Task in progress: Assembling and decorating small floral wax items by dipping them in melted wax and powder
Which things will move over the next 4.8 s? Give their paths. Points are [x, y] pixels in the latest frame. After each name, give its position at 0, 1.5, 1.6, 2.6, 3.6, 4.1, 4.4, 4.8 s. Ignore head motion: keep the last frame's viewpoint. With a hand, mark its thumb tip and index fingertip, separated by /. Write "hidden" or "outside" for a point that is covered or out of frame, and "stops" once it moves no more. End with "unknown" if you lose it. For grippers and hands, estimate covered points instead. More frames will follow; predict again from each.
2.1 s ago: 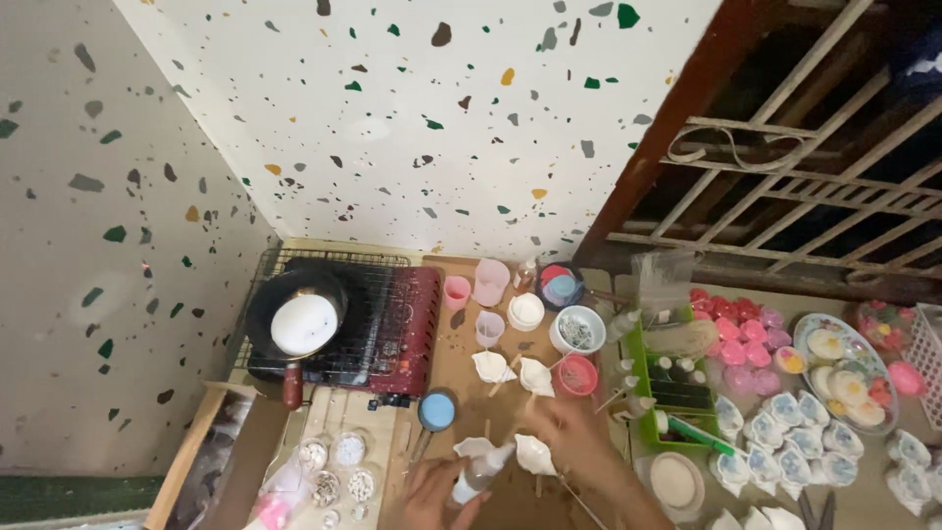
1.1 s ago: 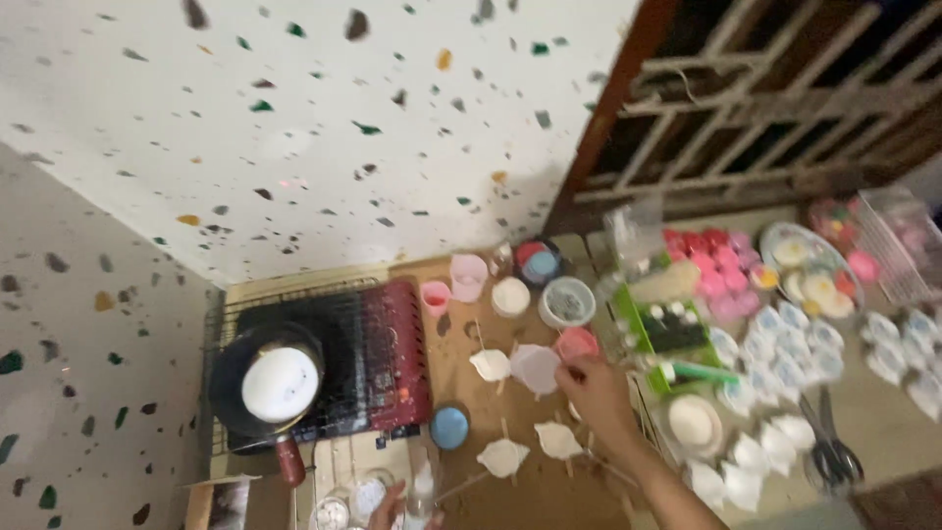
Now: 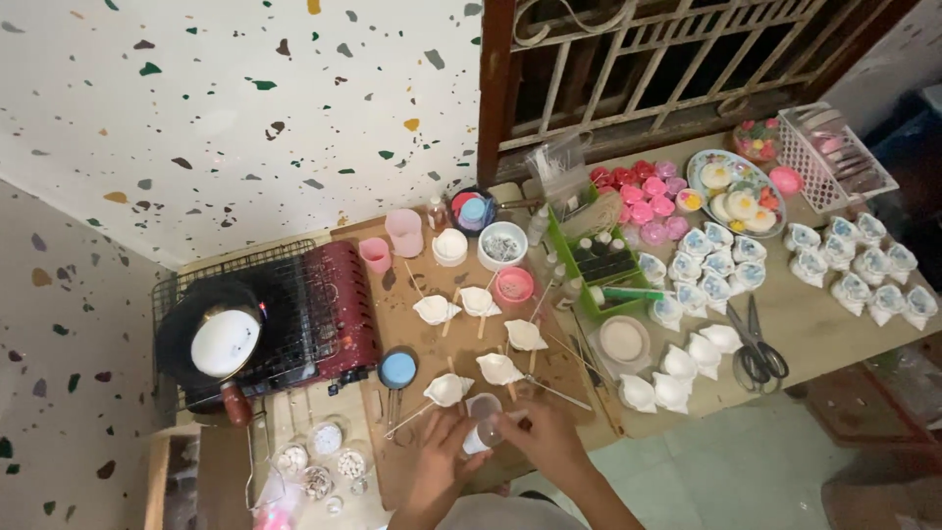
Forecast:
small clear plastic bottle: [480, 437] [420, 431] [427, 427] [453, 412] stops
small translucent bottle cap: [492, 428] [515, 415] stops
thin metal spoon: [556, 393] [544, 395] [549, 399] [519, 421] [508, 425] stops
left hand: [487, 454]/[480, 419] [417, 453]/[418, 421] [426, 449]/[429, 413] [451, 425]/[459, 400] [443, 422]/[452, 406] stops
right hand: [497, 424]/[515, 427] [575, 407]/[578, 402] [574, 417]/[582, 408] [558, 429]/[548, 427] [536, 430]/[532, 426] stops

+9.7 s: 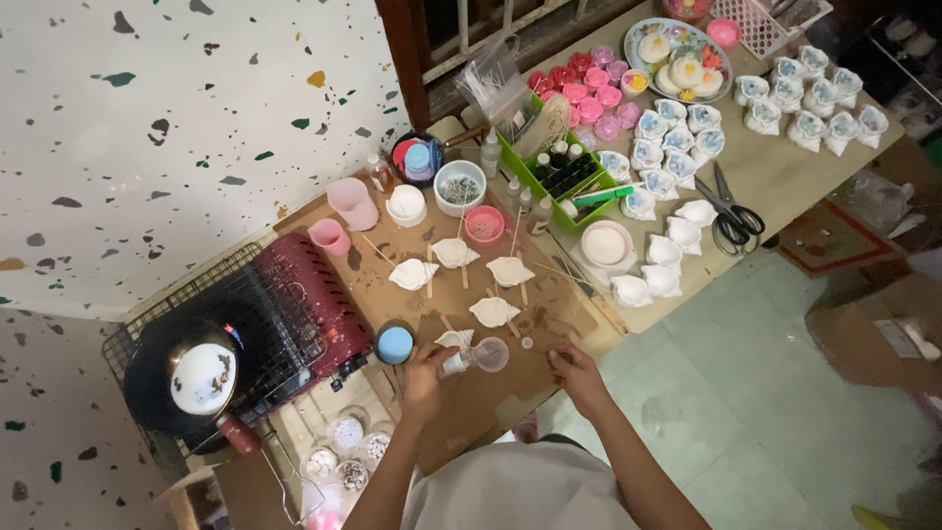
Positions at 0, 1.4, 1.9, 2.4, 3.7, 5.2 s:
small clear plastic bottle: [458, 362] [462, 364] [462, 364] [461, 363] [476, 353] [511, 368]
left hand: [463, 372]/[461, 351] [457, 364]/[467, 353] [459, 363]/[468, 352] [456, 362]/[466, 352] [479, 376]/[476, 348] [505, 392]/[514, 366]
right hand: [550, 352]/[546, 354] [551, 346]/[549, 347] [552, 345]/[549, 347] [553, 346]/[549, 346] [560, 351]/[551, 331] [553, 343]/[537, 327]

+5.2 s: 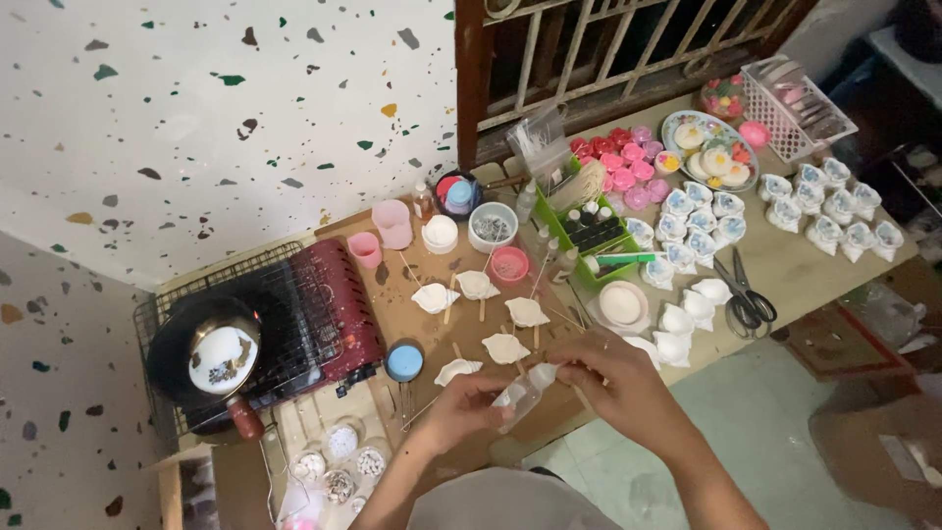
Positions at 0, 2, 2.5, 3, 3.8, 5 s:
bent metal wire tool: [272, 468] [272, 468] [272, 468] [263, 454] [246, 427] [285, 446]
right hand: [567, 375]/[553, 357] [549, 220]/[557, 232] [555, 217]/[563, 221] [546, 214]/[549, 208] [506, 303]/[509, 294] [380, 378]/[383, 380]

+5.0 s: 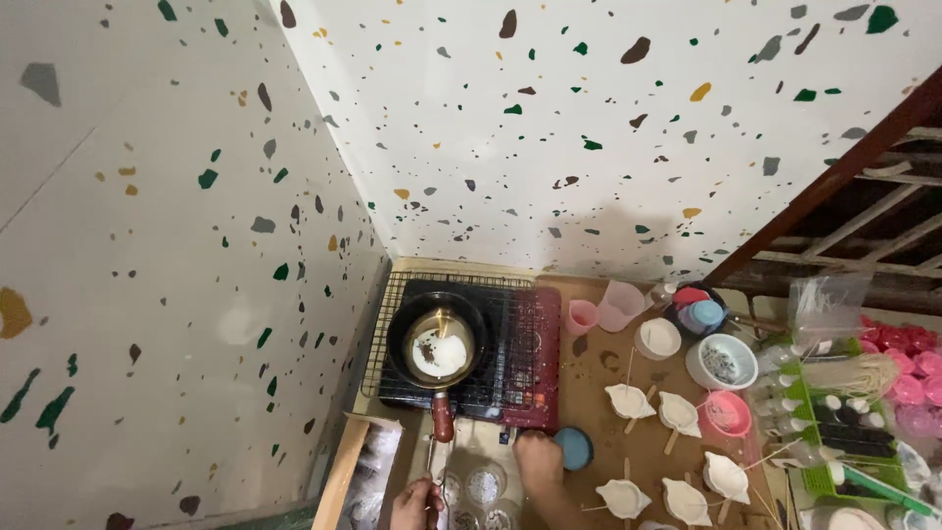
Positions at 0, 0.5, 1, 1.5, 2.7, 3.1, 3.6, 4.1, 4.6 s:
thin metal spoon: hidden hidden hidden outside [670, 524] outside stops
black pan with wooden handle: [437, 342] [437, 342] [441, 346] [530, 356] outside outside outside stops
bent metal wire tool: [439, 459] [435, 463] [438, 476] [466, 452] [463, 469] stops
left hand: [425, 474]/[436, 489] [425, 474]/[425, 470] [437, 505]/[435, 500] [462, 502]/[463, 502] outside [669, 522]/[667, 515] [668, 522]/[665, 522] stops
right hand: [531, 446]/[532, 449] [511, 470]/[513, 472] [424, 423]/[433, 424] [524, 446]/[534, 459] outside outside outside outside outside

